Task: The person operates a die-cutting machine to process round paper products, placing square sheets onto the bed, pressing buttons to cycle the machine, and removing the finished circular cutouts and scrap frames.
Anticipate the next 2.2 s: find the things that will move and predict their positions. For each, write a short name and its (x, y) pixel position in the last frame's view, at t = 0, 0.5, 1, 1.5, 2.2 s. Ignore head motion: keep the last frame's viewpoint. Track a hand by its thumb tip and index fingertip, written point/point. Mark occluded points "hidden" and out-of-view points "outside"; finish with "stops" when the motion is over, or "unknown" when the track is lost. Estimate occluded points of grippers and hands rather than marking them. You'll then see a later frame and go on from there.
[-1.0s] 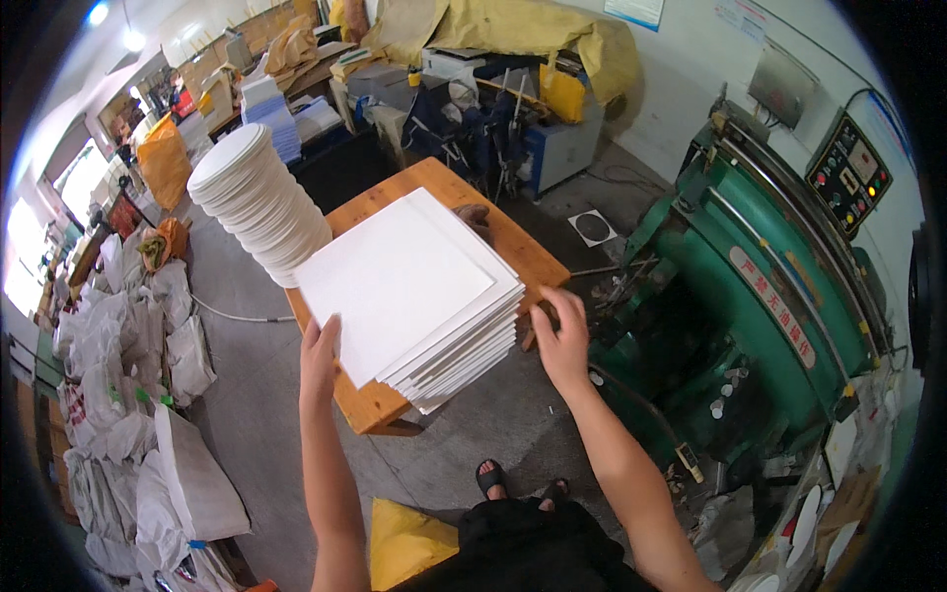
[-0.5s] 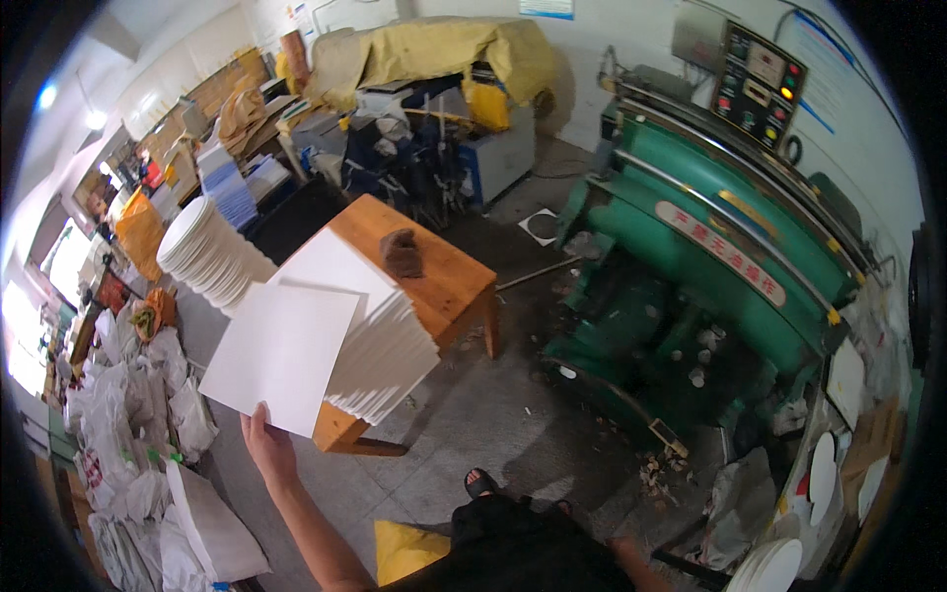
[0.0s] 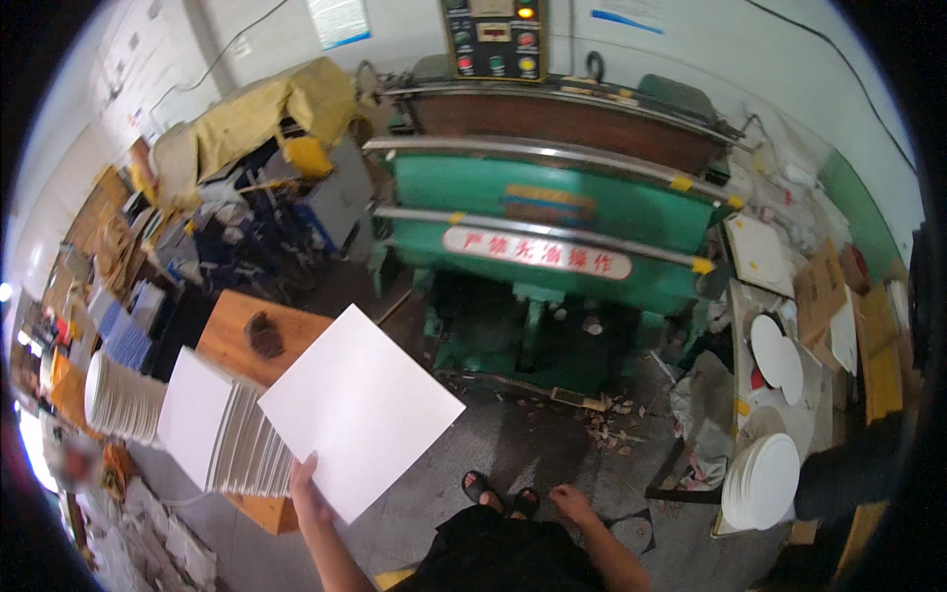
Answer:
blank white square sheet: (360, 410) (385, 369) (504, 406) (552, 285) (544, 278)
white square sheet with circular cut: hidden (546, 242) (538, 274) (676, 308) (716, 356)
left hand: (308, 456)/(311, 437) (351, 419)/(361, 407) (471, 448)/(469, 436) (552, 316)/(556, 312) (597, 296)/(588, 269)
right hand: (552, 495)/(553, 495) (619, 337)/(608, 335) (573, 276)/(571, 279) (711, 350)/(705, 343) (729, 436)/(734, 422)

